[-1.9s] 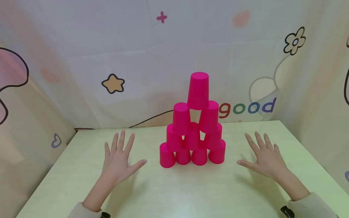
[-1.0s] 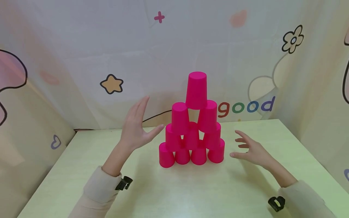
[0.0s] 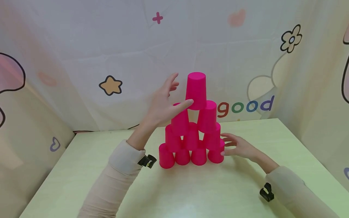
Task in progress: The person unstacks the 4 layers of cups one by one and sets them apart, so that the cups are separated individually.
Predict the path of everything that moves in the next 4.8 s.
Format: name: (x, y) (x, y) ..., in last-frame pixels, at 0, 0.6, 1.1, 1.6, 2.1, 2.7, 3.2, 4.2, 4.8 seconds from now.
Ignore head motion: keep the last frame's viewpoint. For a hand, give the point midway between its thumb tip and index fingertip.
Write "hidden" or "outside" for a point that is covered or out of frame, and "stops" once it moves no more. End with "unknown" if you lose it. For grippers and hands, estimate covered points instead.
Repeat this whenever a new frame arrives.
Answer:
pink plastic cup: (196, 91) (196, 91) (196, 90) (189, 91) (180, 91) (163, 100) (149, 113) (137, 137) (136, 149)
left hand: (186, 89) (195, 86) (197, 88) unknown
right hand: (219, 141) (216, 147) stops

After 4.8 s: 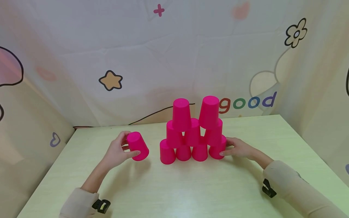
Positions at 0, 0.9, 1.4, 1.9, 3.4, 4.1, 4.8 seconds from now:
pink plastic cup: (137, 146) (136, 156) stops
pink plastic cup: (182, 114) (182, 114) (182, 114) (182, 114) (182, 114) (172, 113) (149, 118)
left hand: (142, 141) (141, 150) (142, 135) (153, 126) (183, 112) (175, 111) (153, 115)

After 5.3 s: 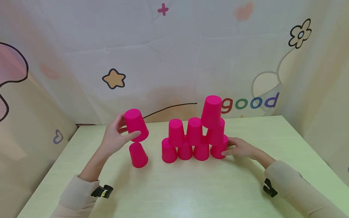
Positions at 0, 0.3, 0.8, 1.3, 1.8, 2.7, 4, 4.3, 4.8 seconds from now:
pink plastic cup: (136, 125) (126, 130) (117, 137) (114, 144) (120, 152) (122, 157) stops
left hand: (140, 121) (130, 125) (123, 132) (120, 138) (126, 146) (127, 140) (172, 114) (183, 112) (195, 112)

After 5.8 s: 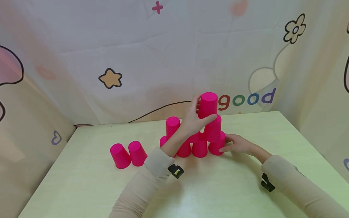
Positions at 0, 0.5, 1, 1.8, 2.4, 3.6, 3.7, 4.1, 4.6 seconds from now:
pink plastic cup: (208, 108) (207, 108) (201, 108) (181, 111) (164, 120) (127, 130) (123, 131) (110, 134) (97, 141)
left hand: (209, 105) (209, 106) (202, 106) (185, 108) (169, 116) (133, 126) (130, 127) (117, 129) (105, 135)

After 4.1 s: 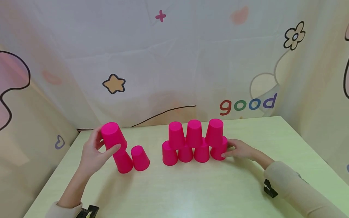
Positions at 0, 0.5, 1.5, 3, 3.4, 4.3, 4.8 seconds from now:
pink plastic cup: (114, 137) (101, 145) (100, 161) (106, 163) stops
left hand: (120, 133) (108, 139) (108, 155) (133, 134) (143, 133) (168, 130) (176, 128)

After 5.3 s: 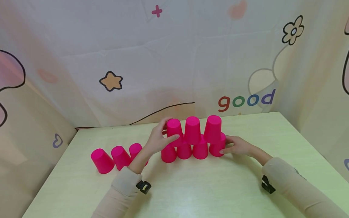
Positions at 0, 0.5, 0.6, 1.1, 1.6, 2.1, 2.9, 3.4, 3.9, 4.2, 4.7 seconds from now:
pink plastic cup: (175, 132) (170, 131) (169, 132) (157, 131) (140, 129) (124, 130) (100, 135) (90, 140) (78, 145) (72, 147) (78, 156)
left hand: (178, 126) (174, 125) (173, 125) (160, 124) (144, 123) (129, 124) (107, 128) (96, 132) (85, 136) (80, 139) (85, 147)

